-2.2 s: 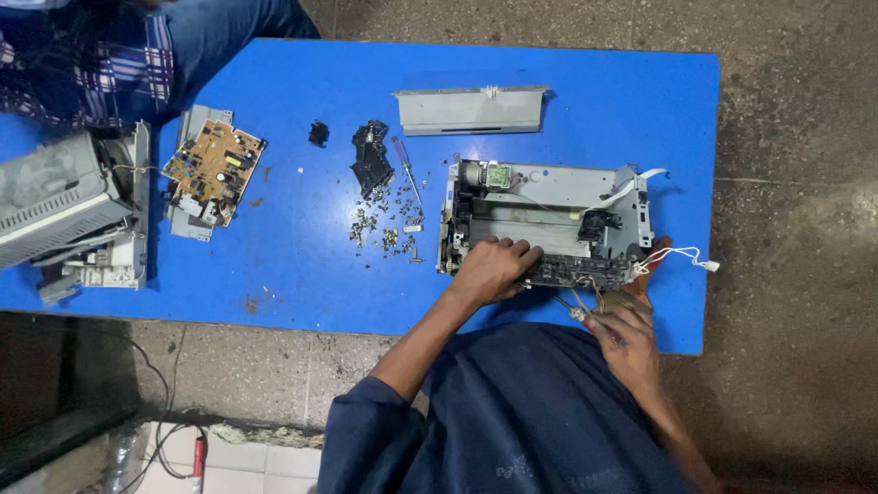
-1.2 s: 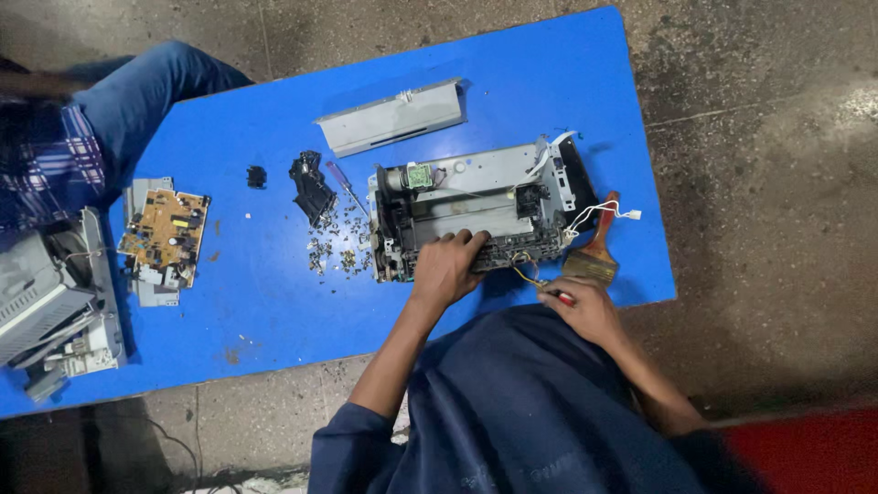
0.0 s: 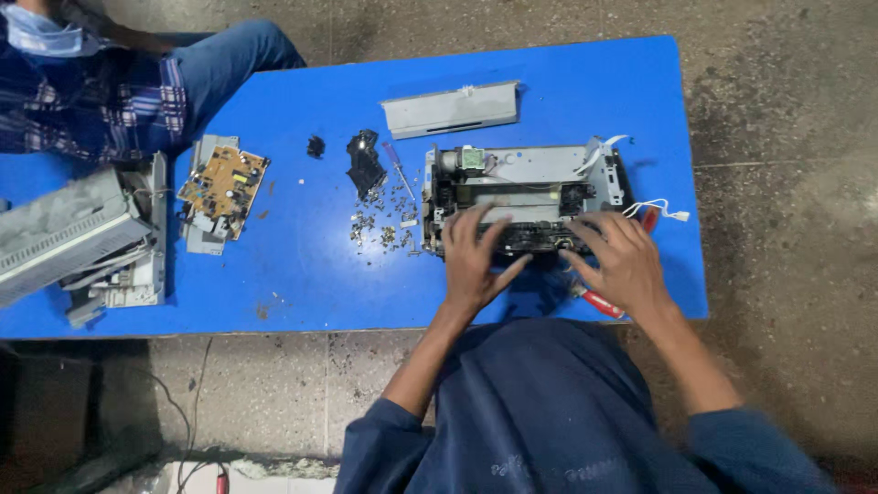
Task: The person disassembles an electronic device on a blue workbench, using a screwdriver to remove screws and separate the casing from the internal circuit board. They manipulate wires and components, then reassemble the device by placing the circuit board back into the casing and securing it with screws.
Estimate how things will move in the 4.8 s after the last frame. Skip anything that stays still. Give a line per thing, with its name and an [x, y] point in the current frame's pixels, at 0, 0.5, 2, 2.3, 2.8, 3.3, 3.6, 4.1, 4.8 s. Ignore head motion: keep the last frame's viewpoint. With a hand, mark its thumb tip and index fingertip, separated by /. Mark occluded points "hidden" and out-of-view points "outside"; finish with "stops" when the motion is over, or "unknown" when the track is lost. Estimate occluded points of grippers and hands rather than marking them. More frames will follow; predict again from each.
open printer chassis: [521, 200] [521, 200] [521, 200] [521, 200] [521, 200] [521, 200] [521, 200] [496, 192] [505, 185]
left hand: [524, 260]/[505, 217] [471, 264]/[424, 225] [460, 250]/[421, 222] [450, 251]/[424, 226] [449, 250]/[426, 227] [429, 246]/[399, 234] [545, 238]/[532, 193] [562, 247]/[567, 203] [566, 242]/[571, 197]
right hand: [563, 255]/[570, 223] [487, 257]/[469, 211] [474, 259]/[459, 204] [472, 248]/[470, 210] [479, 254]/[481, 218] [456, 243]/[450, 201] [577, 261]/[585, 246] [574, 260]/[584, 251] [582, 245]/[583, 243]

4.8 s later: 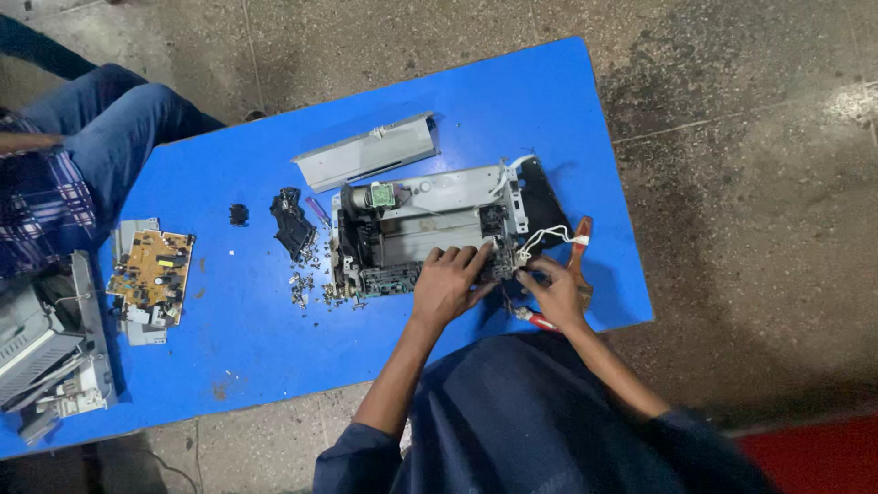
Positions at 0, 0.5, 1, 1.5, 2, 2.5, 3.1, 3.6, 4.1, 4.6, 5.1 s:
thin yellow and orange wires: hidden hidden [483, 279] [490, 279] [485, 290] [479, 288] [468, 273] [469, 279] [486, 271] [489, 269] [498, 264]
left hand: [492, 288]/[487, 243] [460, 289]/[442, 277] [489, 287]/[495, 283] [479, 298]/[475, 293] [465, 282]/[465, 276] [471, 280]/[483, 269] [463, 279]/[463, 291] [474, 288]/[484, 295] [500, 290]/[505, 294] [490, 297]/[493, 292] [454, 295]/[457, 286]
right hand: [518, 276]/[520, 272] [490, 303]/[500, 279] [486, 304]/[496, 279] [494, 277]/[489, 277] [490, 311]/[485, 312] [481, 322]/[474, 325] [538, 257]/[541, 230] [521, 289]/[519, 253] [489, 282]/[492, 269] [499, 277]/[499, 271] [508, 270]/[500, 274]

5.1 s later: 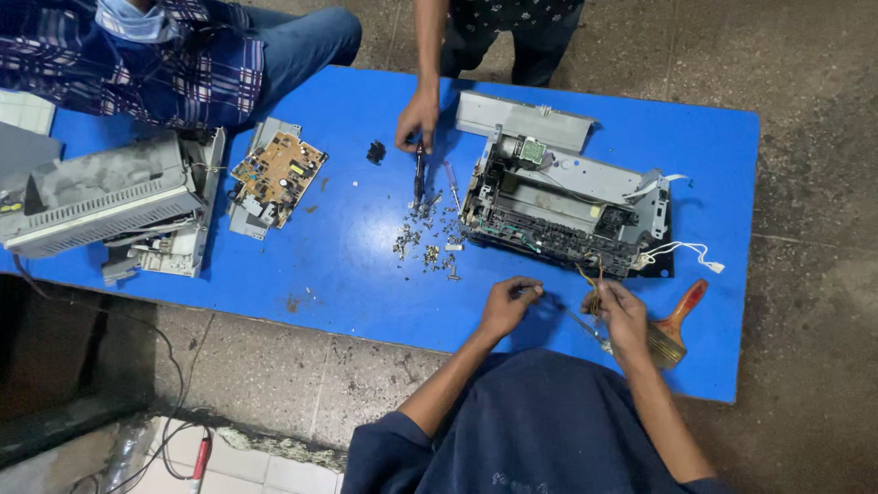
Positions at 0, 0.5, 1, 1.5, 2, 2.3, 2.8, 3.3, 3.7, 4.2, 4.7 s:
thin yellow and orange wires: [593, 277] [582, 282] [581, 275] [571, 280] [580, 278] [589, 284] [596, 283] [595, 285] [591, 293] [587, 289] [592, 275]
left hand: [538, 289]/[541, 283] [559, 272]/[564, 267] [555, 265]/[558, 267] [558, 268]/[559, 263] [562, 276]/[559, 261] [572, 276]/[560, 270] [580, 264]/[572, 247] [583, 261]/[575, 239] [582, 261]/[572, 237] [574, 249]/[573, 234] [586, 253]/[576, 230]
right hand: [602, 286]/[591, 287] [587, 297]/[582, 298] [590, 298]/[582, 301] [579, 284]/[582, 259] [588, 270]/[582, 257] [593, 264]/[588, 253] [593, 261]/[594, 248] [597, 261]/[602, 242] [599, 267]/[596, 256] [591, 271]/[595, 262] [592, 254]/[607, 248]

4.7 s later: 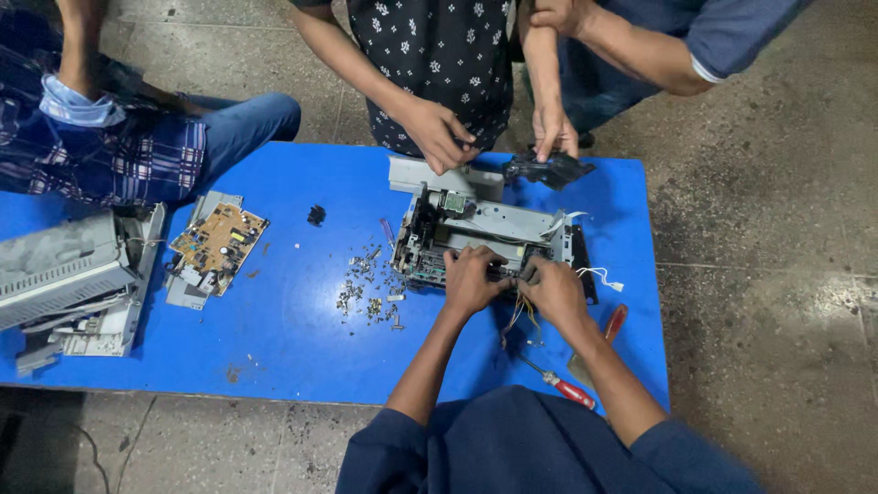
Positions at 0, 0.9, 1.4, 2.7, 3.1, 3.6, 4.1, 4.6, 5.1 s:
left hand: [513, 285]/[502, 266] [509, 286]/[501, 267] [506, 289]/[501, 264] [513, 283]/[509, 259] [500, 300]/[496, 291] [519, 307]/[513, 295] [514, 310]/[513, 299] [505, 323]/[506, 311] [500, 304]/[501, 280]
right hand: [517, 285]/[530, 278] [518, 304]/[520, 291] [512, 329]/[531, 322] [515, 303]/[517, 318] [514, 319]/[516, 317] [521, 335]/[523, 335] [525, 317]/[518, 310] [513, 307]/[504, 305] [509, 308]/[501, 309]

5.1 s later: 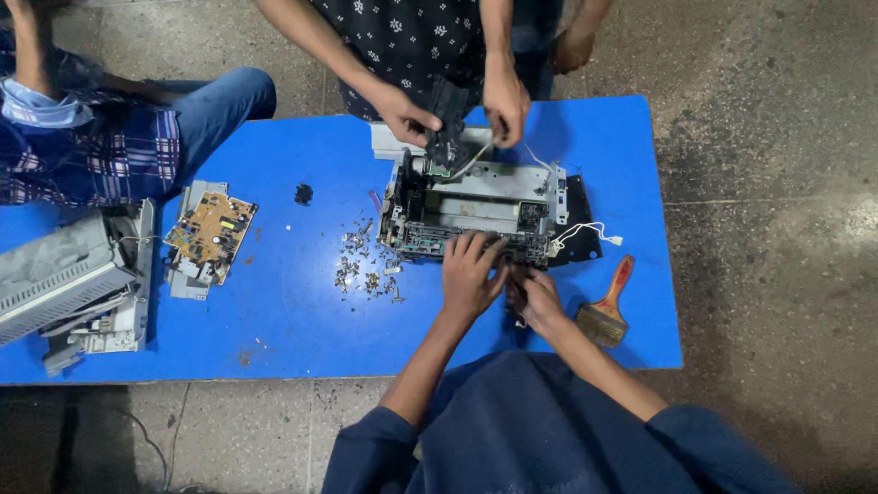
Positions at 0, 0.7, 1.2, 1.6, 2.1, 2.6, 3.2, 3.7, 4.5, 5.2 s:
thin yellow and orange wires: [519, 279] [520, 271] [518, 266] [517, 276] [520, 265] [519, 267] [523, 267] [524, 268] [528, 265] [534, 267]
right hand: [516, 269]/[508, 271] [517, 267]/[515, 271] [521, 268]/[520, 271] [520, 267]/[517, 270] [517, 267]/[523, 269] [517, 265]/[515, 264] [522, 265]/[525, 269] [529, 263]/[528, 267] [538, 265]/[540, 273] [524, 262]/[533, 264]

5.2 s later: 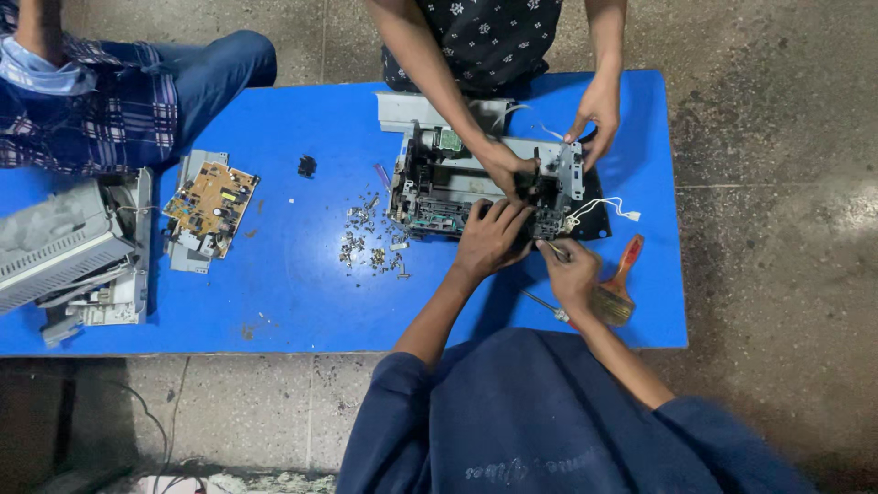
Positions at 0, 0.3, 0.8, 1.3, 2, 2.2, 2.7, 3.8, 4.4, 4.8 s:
red-handled screwdriver: [558, 313] [558, 313] [558, 313] [558, 313] [558, 313] [558, 313] [558, 313] [573, 307] [516, 305] [405, 283]
thin yellow and orange wires: [551, 247] [546, 244] [542, 236] [546, 234] [554, 246] [552, 241] [576, 246] stops
left hand: [529, 245]/[529, 206] [532, 243]/[529, 208] [533, 243]/[526, 209] [535, 247]/[526, 208] [538, 245]/[520, 208] [536, 246]/[521, 206] [537, 240]/[526, 203] [412, 253]/[405, 244] [376, 250]/[370, 240] [370, 246]/[366, 234]
right hand: [541, 242]/[550, 244] [545, 250]/[549, 249] [558, 238]/[550, 230] [550, 237]/[553, 234] [550, 245]/[553, 246] [560, 241]/[561, 238] [621, 241]/[631, 222] [574, 316]/[562, 297] [534, 315]/[529, 295] [430, 292]/[429, 281]

